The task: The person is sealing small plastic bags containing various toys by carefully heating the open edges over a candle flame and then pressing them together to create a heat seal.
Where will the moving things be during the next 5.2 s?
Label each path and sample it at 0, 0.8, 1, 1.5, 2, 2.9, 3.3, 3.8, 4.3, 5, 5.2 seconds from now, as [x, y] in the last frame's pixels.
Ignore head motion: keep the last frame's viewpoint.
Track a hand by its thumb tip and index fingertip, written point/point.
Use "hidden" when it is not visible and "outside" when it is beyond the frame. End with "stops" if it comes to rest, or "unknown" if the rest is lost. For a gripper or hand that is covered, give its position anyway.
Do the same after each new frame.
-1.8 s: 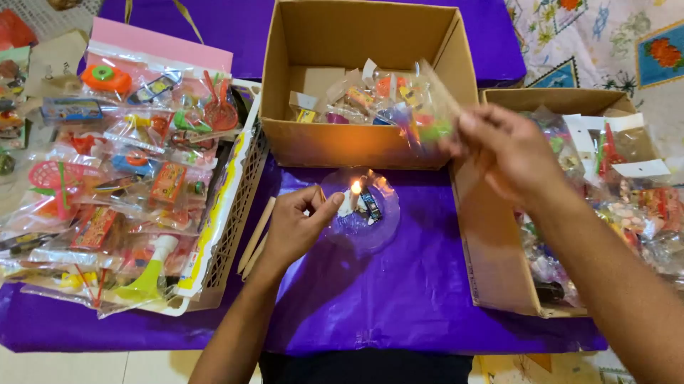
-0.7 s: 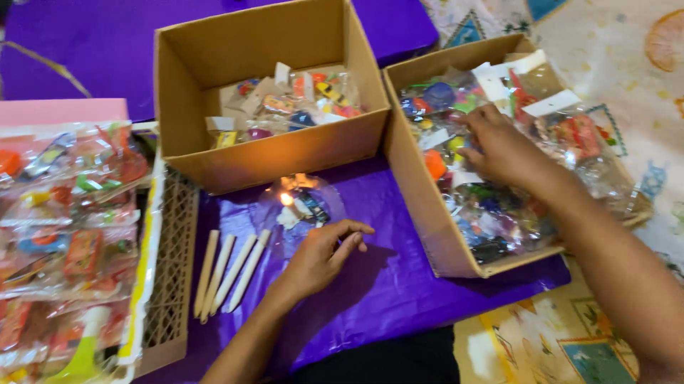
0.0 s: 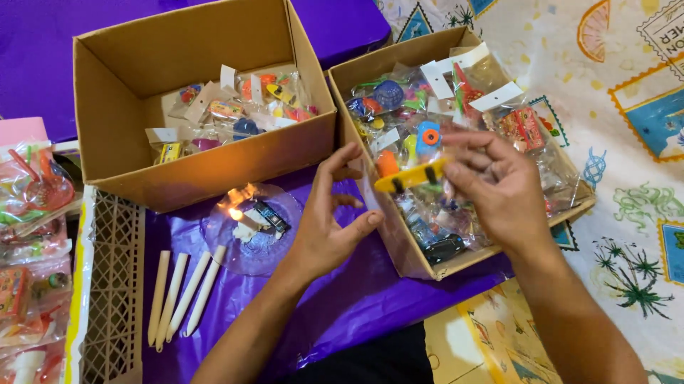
clear bag with yellow toy skateboard: [411, 177] [364, 253] [350, 257] [325, 267] [316, 261] [313, 243] [312, 250] [305, 263] [296, 266] [298, 268] [306, 254]
left hand: [382, 212]/[352, 145] [362, 252]/[364, 234] [346, 246]/[348, 232] [317, 250]/[327, 234] [308, 236]/[313, 230] [297, 234]/[297, 218] [308, 270]/[305, 236] [303, 282]/[302, 259] [276, 266]/[272, 253] [284, 269]/[270, 241] [314, 290]/[290, 247]
right hand: [450, 167]/[450, 138] [373, 232]/[371, 217] [372, 256]/[371, 222] [348, 243]/[345, 230] [326, 263]/[326, 242] [326, 263]/[331, 259] [333, 248]/[334, 231] [317, 245]/[318, 241] [325, 269]/[322, 261] [316, 292]/[314, 276] [320, 277]/[321, 270]

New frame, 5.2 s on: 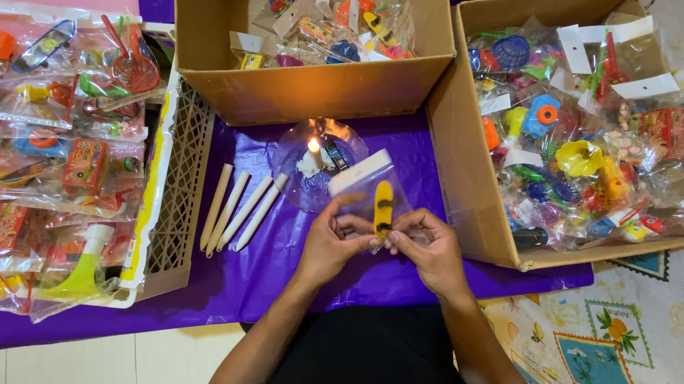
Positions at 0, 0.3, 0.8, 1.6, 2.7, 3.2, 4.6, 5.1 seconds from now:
clear bag with yellow toy skateboard: [382, 207] [391, 206] [384, 206] [382, 205] [386, 210] [380, 210] [362, 245] [358, 249]
left hand: [383, 245]/[364, 195] [386, 246]/[382, 216] [387, 246]/[376, 204] [378, 232]/[373, 215] [379, 238]/[377, 226] [379, 241]/[376, 233] [362, 250]/[363, 231] [362, 227]/[362, 222]
right hand: [391, 234]/[393, 227] [390, 235]/[399, 238] [382, 236]/[389, 235] [387, 232]/[393, 211] [388, 233]/[392, 231] [381, 234]/[386, 234] [388, 234]/[387, 223] [373, 238]/[375, 225]

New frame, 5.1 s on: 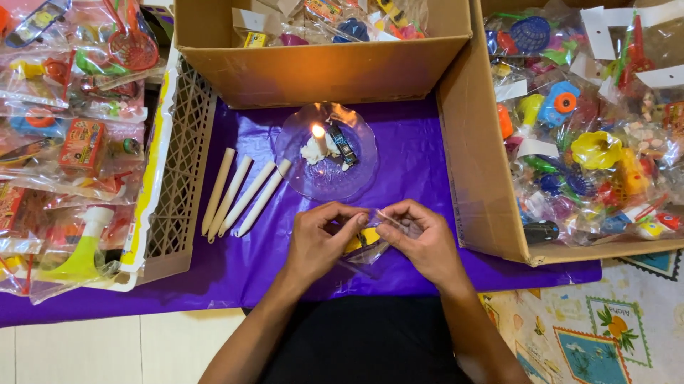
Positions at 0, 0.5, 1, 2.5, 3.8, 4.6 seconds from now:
clear bag with yellow toy skateboard: [362, 239] [358, 242] [363, 243] [367, 262] [372, 259] [371, 258]
left hand: [367, 217]/[367, 212] [360, 216]/[355, 218] [367, 229]/[362, 228] [366, 229]/[366, 224] [359, 226]/[365, 224] [349, 235]/[359, 225]
right hand: [378, 228]/[380, 215] [370, 230]/[372, 224] [375, 229]/[372, 230] [380, 245]/[380, 240] [379, 224]/[376, 214] [388, 230]/[368, 223]

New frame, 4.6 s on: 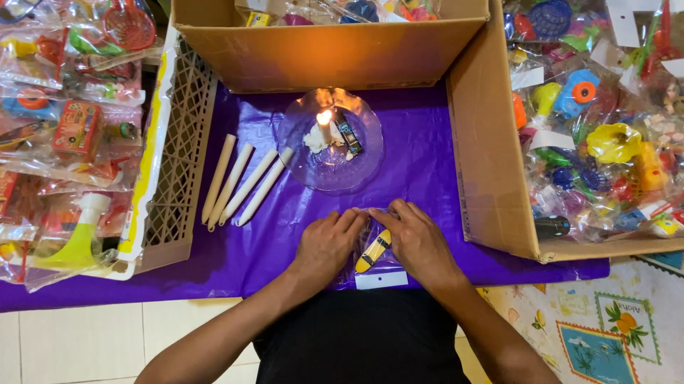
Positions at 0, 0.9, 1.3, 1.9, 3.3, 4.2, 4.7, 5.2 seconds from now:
left hand: [353, 227]/[363, 217] [351, 232]/[364, 215] [337, 231]/[356, 214] [334, 235]/[354, 216] [332, 231]/[350, 212] [357, 237]/[368, 210] [353, 228]/[355, 217] [369, 223]/[369, 214]
right hand: [392, 223]/[372, 215] [412, 225]/[388, 212] [413, 225]/[388, 212] [383, 225]/[363, 216] [414, 223]/[392, 216] [408, 227]/[394, 216] [385, 214]/[386, 208] [393, 221]/[395, 215]

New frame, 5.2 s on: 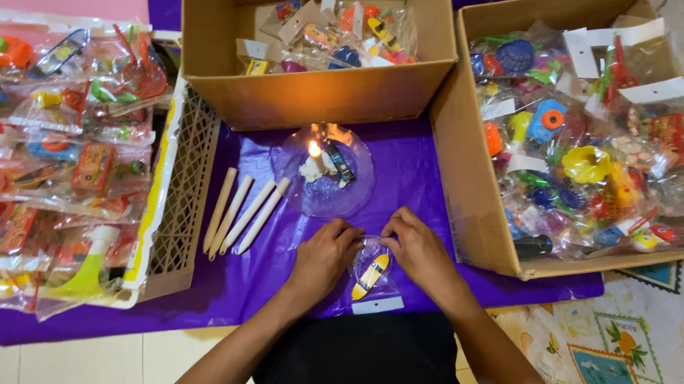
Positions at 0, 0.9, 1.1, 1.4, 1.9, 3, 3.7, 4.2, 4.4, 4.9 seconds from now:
left hand: [360, 245]/[360, 237] [373, 241]/[378, 241] [371, 237]/[375, 238] [370, 237]/[374, 239] [372, 243]/[373, 243] [362, 254]/[372, 247] [359, 259]/[372, 246] [358, 256]/[373, 242] [353, 257]/[368, 241] [349, 258]/[367, 239]
right hand: [384, 243]/[385, 237] [394, 244]/[390, 240] [395, 244]/[389, 240] [398, 246]/[391, 243] [402, 250]/[393, 245] [406, 254]/[403, 252] [406, 253]/[384, 242] [416, 260]/[396, 245] [417, 260]/[399, 245] [420, 260]/[403, 246]

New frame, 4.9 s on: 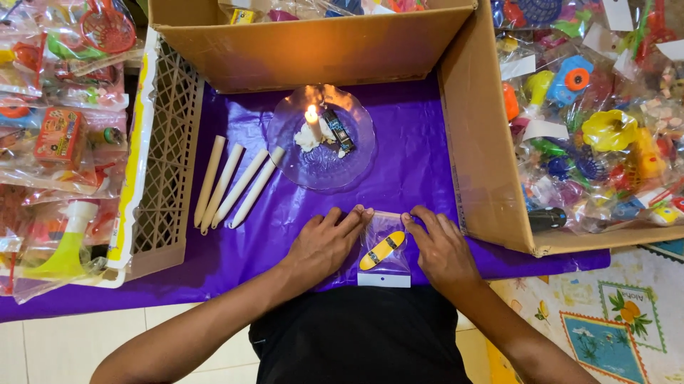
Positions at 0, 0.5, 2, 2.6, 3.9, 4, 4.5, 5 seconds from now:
left hand: [349, 233]/[368, 214] [347, 233]/[367, 215] [379, 215]/[373, 216] [374, 221]/[369, 224] [356, 237]/[373, 222] [352, 239]/[375, 220] stops
right hand: [424, 236]/[406, 221] [423, 235]/[405, 220] [403, 225]/[398, 223] [404, 229]/[396, 225] [410, 232]/[394, 227] [414, 232]/[401, 230] [420, 236]/[404, 232] [422, 239]/[406, 231]

